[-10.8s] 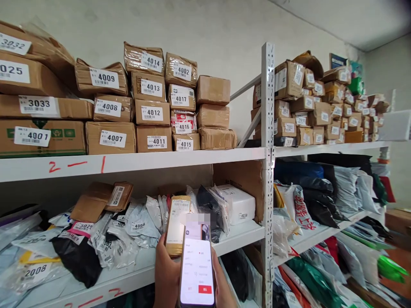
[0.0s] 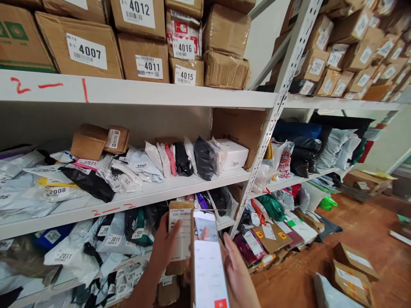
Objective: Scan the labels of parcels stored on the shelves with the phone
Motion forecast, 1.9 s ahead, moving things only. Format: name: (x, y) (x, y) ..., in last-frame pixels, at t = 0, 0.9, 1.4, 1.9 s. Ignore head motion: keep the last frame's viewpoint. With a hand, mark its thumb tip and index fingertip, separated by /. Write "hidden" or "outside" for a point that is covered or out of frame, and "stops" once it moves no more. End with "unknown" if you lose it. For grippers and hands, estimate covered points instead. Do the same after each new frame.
smartphone: (208, 264) (215, 212) (213, 218) (210, 221)
right hand: (224, 235)/(203, 231) (198, 218)/(214, 195) (200, 226)/(210, 202) (197, 226)/(207, 205)

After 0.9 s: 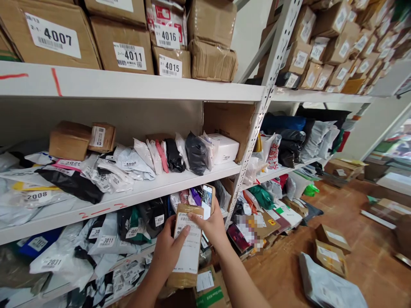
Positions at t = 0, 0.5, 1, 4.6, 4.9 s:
smartphone: (207, 206) (205, 211) (203, 215) (185, 252) (191, 249)
slim brown cardboard parcel with white label: (186, 246) (187, 246) (184, 245) (166, 247) (169, 244)
left hand: (187, 225)/(181, 217) (187, 223)/(182, 216) (184, 222)/(178, 216) (170, 242)/(173, 242) (170, 244)/(166, 227)
right hand: (190, 213)/(206, 189) (192, 220)/(202, 196) (189, 220)/(199, 199) (192, 273)/(190, 235) (191, 266)/(196, 231)

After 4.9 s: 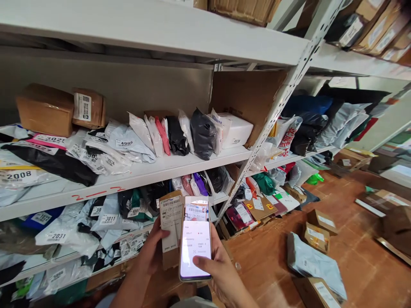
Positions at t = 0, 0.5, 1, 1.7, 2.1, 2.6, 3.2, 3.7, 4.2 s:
smartphone: (195, 240) (210, 237) (212, 241) (210, 243) (207, 243) (206, 236) (207, 234) (207, 234) (206, 239)
slim brown cardboard parcel with white label: (171, 229) (179, 237) (177, 241) (176, 240) (175, 240) (174, 238) stops
left hand: (171, 231)/(167, 211) (174, 238)/(166, 209) (180, 235)/(174, 214) (178, 232)/(171, 214) (177, 231)/(167, 212) (176, 229)/(167, 211) stops
right hand: (195, 260)/(200, 220) (208, 247)/(214, 215) (213, 254)/(219, 216) (210, 258)/(214, 218) (206, 256)/(210, 218) (211, 256)/(215, 215) (209, 241)/(213, 213) (209, 242)/(212, 215) (212, 233)/(211, 215)

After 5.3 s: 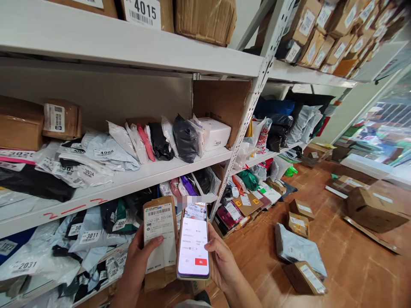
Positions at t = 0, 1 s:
right hand: (205, 251)/(200, 224) (198, 260)/(201, 216)

